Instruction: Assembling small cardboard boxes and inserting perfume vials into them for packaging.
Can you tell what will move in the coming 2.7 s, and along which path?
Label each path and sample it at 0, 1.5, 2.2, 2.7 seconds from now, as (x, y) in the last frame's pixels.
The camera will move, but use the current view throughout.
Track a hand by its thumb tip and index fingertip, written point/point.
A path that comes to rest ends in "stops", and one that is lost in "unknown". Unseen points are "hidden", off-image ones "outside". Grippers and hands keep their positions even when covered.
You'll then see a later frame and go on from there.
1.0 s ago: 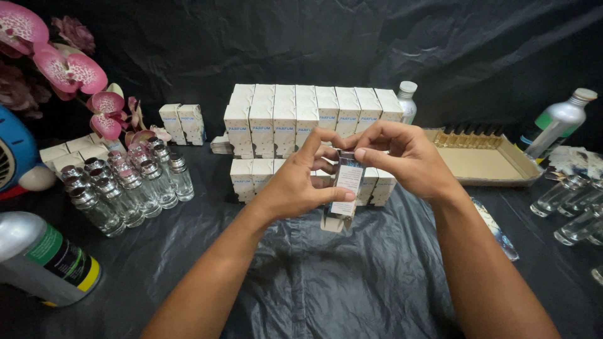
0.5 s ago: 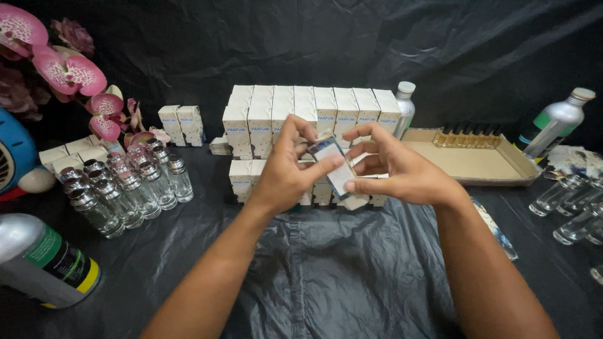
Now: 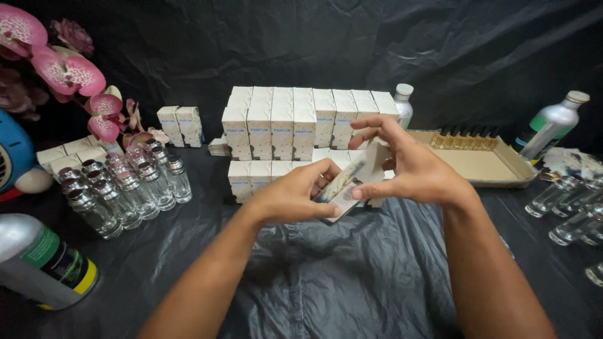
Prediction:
small printed perfume carton: (347, 188) (424, 181) (404, 209) (325, 205)
amber perfume vial with black cap: (438, 139) (433, 138) (436, 113) (323, 190)
left hand: (340, 217)/(344, 186) (431, 193)/(418, 166) (407, 224)/(399, 200) (331, 214)/(323, 195)
right hand: (355, 200)/(352, 125) (440, 140)/(433, 128) (444, 99)/(442, 96) (332, 177)/(324, 175)

